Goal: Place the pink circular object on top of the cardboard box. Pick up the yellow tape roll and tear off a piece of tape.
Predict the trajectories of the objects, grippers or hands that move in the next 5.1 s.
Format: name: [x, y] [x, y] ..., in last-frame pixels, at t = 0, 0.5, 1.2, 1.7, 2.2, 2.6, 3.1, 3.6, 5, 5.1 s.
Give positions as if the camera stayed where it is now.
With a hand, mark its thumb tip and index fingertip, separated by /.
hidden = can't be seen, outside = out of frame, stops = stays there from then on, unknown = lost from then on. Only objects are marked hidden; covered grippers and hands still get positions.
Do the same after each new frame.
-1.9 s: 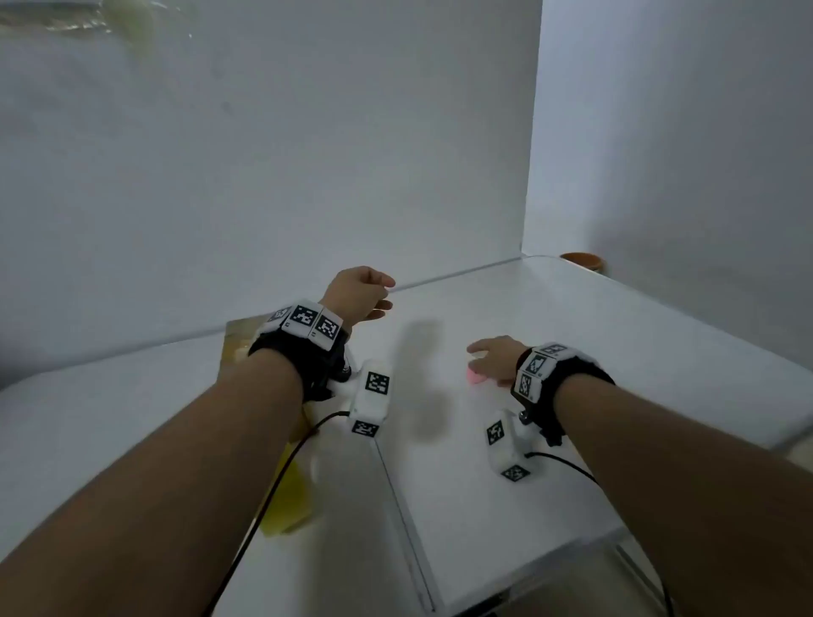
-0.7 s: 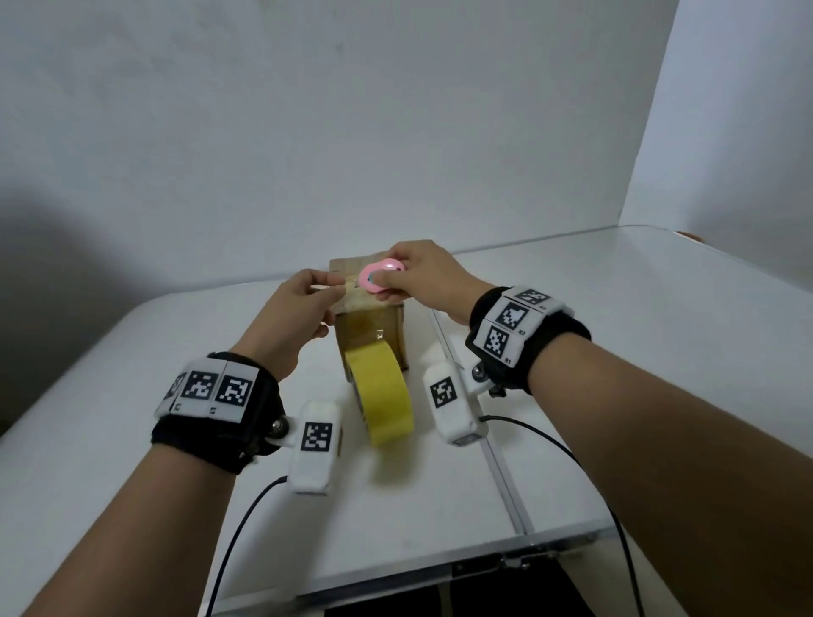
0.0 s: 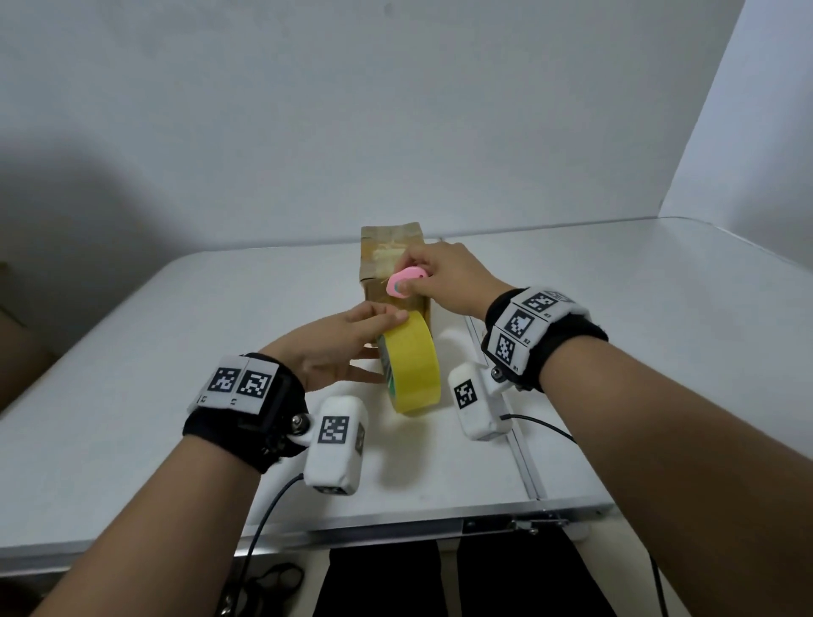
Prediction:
pink round cutter: [406, 281] [404, 281] [401, 293] [403, 292] [404, 294] [405, 296] [402, 299] [396, 260] [397, 249] [397, 249]
yellow tape roll: [410, 363] [405, 368] [402, 368] [401, 370] [402, 368] [400, 366] [359, 365] [297, 345] [255, 321] [255, 321]
small cardboard box: [391, 270] [391, 270] [391, 270] [391, 270] [391, 270] [384, 274] [384, 280] [393, 287] stops
left hand: [409, 315]/[409, 320] [399, 316]/[416, 338] [397, 317]/[419, 328] [399, 317]/[418, 328] [401, 315]/[418, 330] [398, 313]/[417, 328] [365, 313]/[380, 329] [314, 326]/[305, 319] [373, 267]/[384, 268] [374, 267]/[384, 269]
right hand: [401, 287]/[397, 276] [399, 285]/[394, 275] [395, 298]/[406, 295] [395, 298]/[395, 291] [401, 307]/[410, 305] [408, 306]/[415, 309] [415, 307]/[423, 311] [391, 263]/[386, 263] [394, 303]/[406, 280] [395, 308]/[409, 279]

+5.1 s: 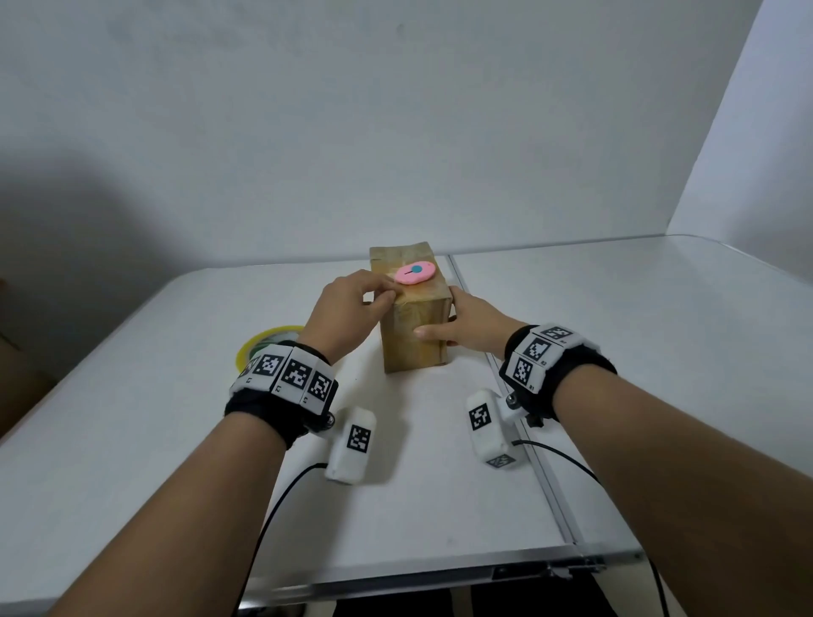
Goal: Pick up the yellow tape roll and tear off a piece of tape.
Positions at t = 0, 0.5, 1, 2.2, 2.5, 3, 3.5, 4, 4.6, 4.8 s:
yellow tape roll: [266, 346] [266, 346] [266, 346] [287, 332] [309, 307] [352, 307] [446, 321] [498, 343] [503, 359] [501, 363]
left hand: [390, 290]/[400, 292] [388, 292]/[400, 292] [390, 290]/[400, 292] [307, 310]/[293, 265] [319, 294]/[315, 235] [360, 299]/[367, 229] [451, 321]/[470, 259] [504, 346]/[522, 295] [508, 355]/[517, 318] [518, 344]/[513, 314]
right hand: [411, 332]/[423, 301] [397, 340]/[420, 306] [414, 336]/[420, 307] [430, 256]/[407, 229] [341, 237]/[333, 255] [373, 248]/[376, 258] [472, 270]/[464, 265] [516, 293]/[508, 291] [519, 314]/[519, 300] [518, 311]/[517, 296]

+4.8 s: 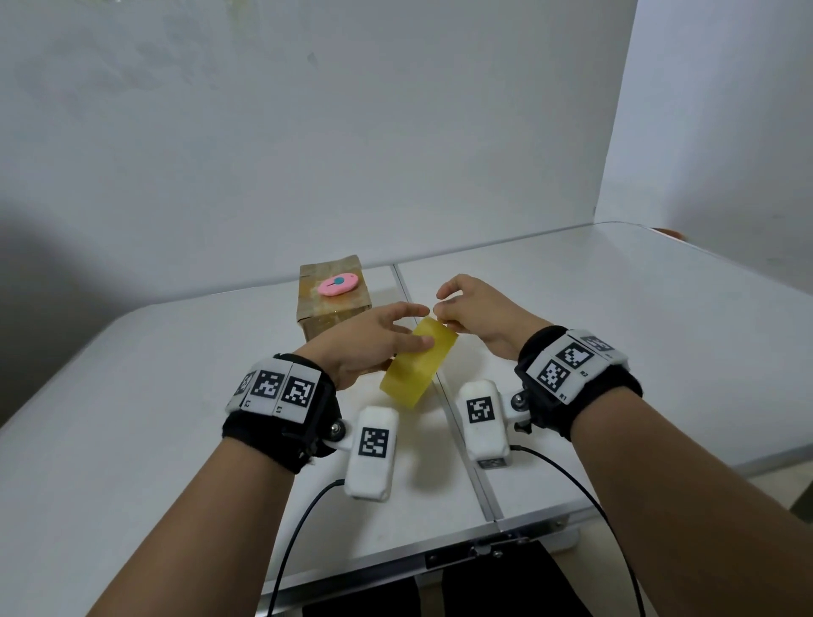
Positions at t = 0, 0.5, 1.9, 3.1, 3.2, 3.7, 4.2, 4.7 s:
left hand: [433, 342]/[432, 314] [418, 342]/[426, 316] [420, 343]/[432, 316] [413, 316]/[419, 317] [414, 316]/[419, 319] [405, 308]/[407, 301] [394, 298]/[394, 293] [398, 306]/[405, 296]
right hand: [437, 311]/[436, 297] [425, 318]/[419, 297] [428, 319]/[424, 310] [407, 294]/[413, 296] [412, 312]/[417, 302] [421, 299]/[424, 300] [424, 297]/[432, 290] [420, 308]/[411, 300]

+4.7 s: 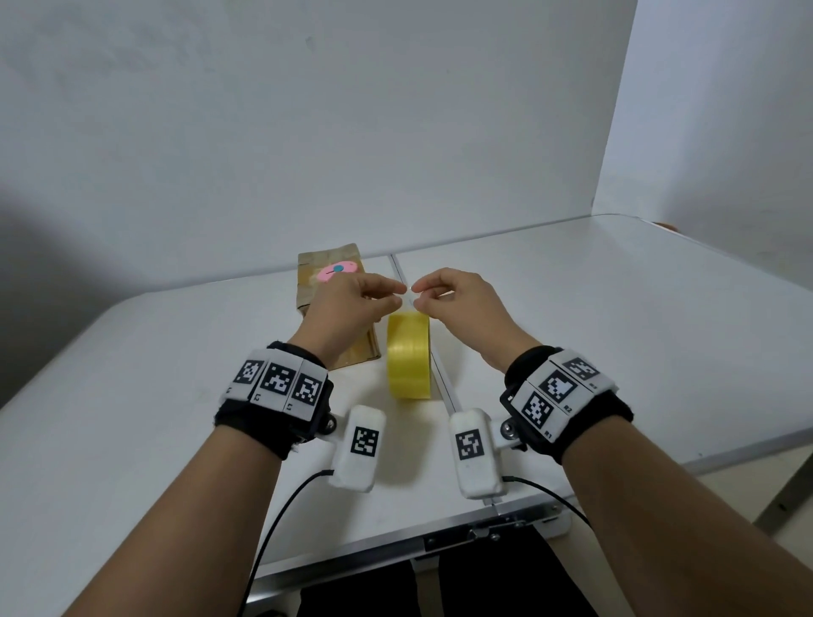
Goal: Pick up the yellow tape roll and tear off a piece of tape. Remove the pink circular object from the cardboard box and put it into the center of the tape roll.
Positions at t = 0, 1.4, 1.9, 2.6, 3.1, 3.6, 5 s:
pink round cutter: [337, 270] [337, 270] [337, 270] [337, 270] [337, 270] [336, 271] [514, 292]
yellow tape roll: [409, 356] [417, 366] [476, 315] [524, 300] [527, 289] stops
left hand: [398, 294]/[405, 284] [397, 312]/[400, 317] [426, 312]/[437, 299] [435, 284]/[451, 288] [323, 222]/[343, 225] [237, 279]/[256, 271] [444, 258]/[460, 261]
right hand: [421, 297]/[412, 288] [393, 305]/[405, 321] [462, 295]/[474, 278] [526, 304]/[511, 299] [404, 246]/[402, 241] [325, 279]/[334, 269] [509, 286]/[524, 285]

